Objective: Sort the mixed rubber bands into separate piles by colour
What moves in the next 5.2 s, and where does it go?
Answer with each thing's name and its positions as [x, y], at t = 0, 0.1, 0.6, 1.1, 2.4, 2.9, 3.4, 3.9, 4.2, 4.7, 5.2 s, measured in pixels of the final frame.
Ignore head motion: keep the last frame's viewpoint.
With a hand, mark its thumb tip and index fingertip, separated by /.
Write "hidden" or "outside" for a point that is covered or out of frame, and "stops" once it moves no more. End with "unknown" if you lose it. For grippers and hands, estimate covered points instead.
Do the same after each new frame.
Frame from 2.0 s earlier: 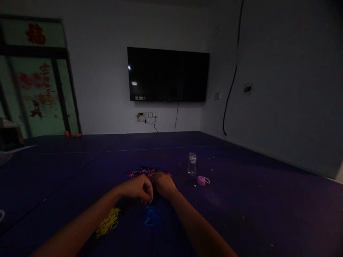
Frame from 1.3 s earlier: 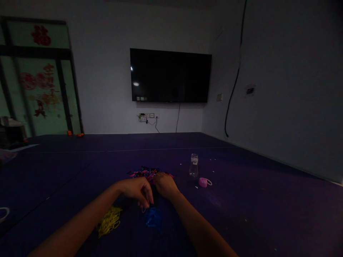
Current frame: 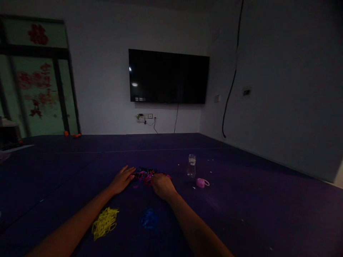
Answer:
blue rubber band: hidden hidden hidden hidden [132, 177] [131, 177] [149, 203] hidden hidden hidden hidden
left hand: [133, 176]/[136, 171] [134, 176]/[137, 172] [133, 177]/[137, 175] [132, 177]/[137, 175] [131, 177]/[131, 179] [131, 174]/[131, 177] [149, 201]/[148, 197] [148, 193]/[149, 188] [136, 176]/[139, 173] [138, 183]/[143, 180] [135, 179]/[138, 180]

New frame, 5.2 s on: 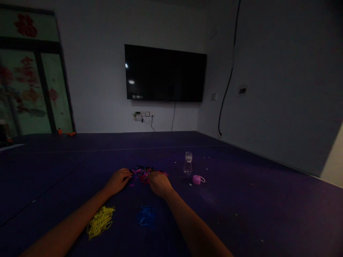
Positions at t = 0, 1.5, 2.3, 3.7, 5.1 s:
left hand: [132, 177]/[134, 178] [135, 178]/[139, 180] [134, 180]/[139, 183] [127, 173]/[127, 176] [132, 172]/[137, 170]

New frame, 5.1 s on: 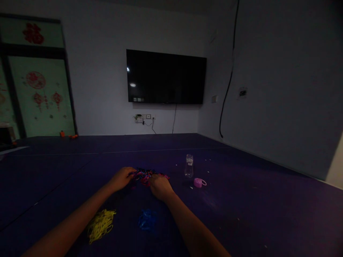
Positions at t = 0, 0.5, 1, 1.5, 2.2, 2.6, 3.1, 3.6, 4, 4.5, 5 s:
left hand: [133, 175]/[138, 173] [133, 181]/[138, 180] [133, 180]/[138, 175] [130, 176]/[131, 182] [133, 180]/[137, 177] [135, 178]/[140, 174] [137, 180]/[141, 174] [136, 176]/[140, 175] [133, 175]/[134, 179] stops

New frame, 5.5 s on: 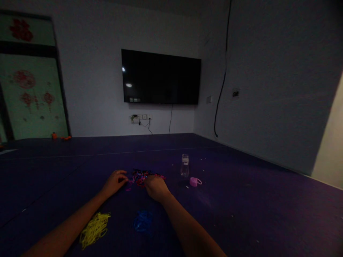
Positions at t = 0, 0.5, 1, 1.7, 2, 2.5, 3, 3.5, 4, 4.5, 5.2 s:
blue rubber band: hidden [127, 178] [142, 212] hidden hidden hidden hidden hidden hidden hidden hidden
left hand: [128, 179]/[128, 182] [126, 174]/[127, 178] [143, 213]/[143, 212] [132, 183]/[137, 181] [131, 181]/[135, 180] [129, 180]/[133, 180] [129, 180]/[131, 183] [130, 182]/[135, 183] [133, 187]/[136, 188] stops

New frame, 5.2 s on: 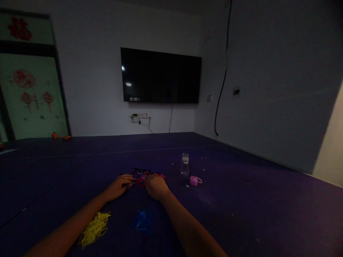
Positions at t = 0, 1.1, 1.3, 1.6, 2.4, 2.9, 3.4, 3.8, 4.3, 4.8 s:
blue rubber band: hidden [133, 180] [132, 180] [132, 180] [142, 206] hidden hidden hidden hidden hidden
left hand: [133, 185]/[137, 186] [131, 181]/[135, 182] [131, 182]/[134, 184] [132, 182]/[135, 183] [138, 204]/[139, 209] [140, 179]/[144, 183] [134, 184]/[140, 178] [134, 184]/[139, 180] [130, 177]/[133, 178] [132, 182]/[137, 180]

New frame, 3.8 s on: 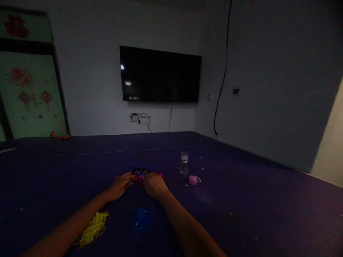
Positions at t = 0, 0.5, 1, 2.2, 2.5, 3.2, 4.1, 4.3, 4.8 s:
pink rubber band: hidden hidden hidden [141, 194] [127, 176] hidden hidden hidden hidden
blue rubber band: hidden hidden hidden hidden hidden [138, 195] [143, 180] [140, 181] [142, 200]
left hand: [133, 184]/[138, 179] [129, 177]/[132, 178] [131, 182]/[136, 180] [140, 195]/[140, 198] [127, 174]/[128, 177] [140, 199]/[139, 202] [143, 180]/[144, 177] [143, 180]/[142, 183] [143, 200]/[143, 200]
right hand: [146, 184]/[144, 184] [146, 184]/[144, 184] [146, 185]/[143, 184] [144, 183]/[143, 183] [144, 182]/[141, 181] [145, 178]/[141, 174] [150, 176]/[144, 179] [148, 178]/[141, 181] [156, 172]/[150, 172]

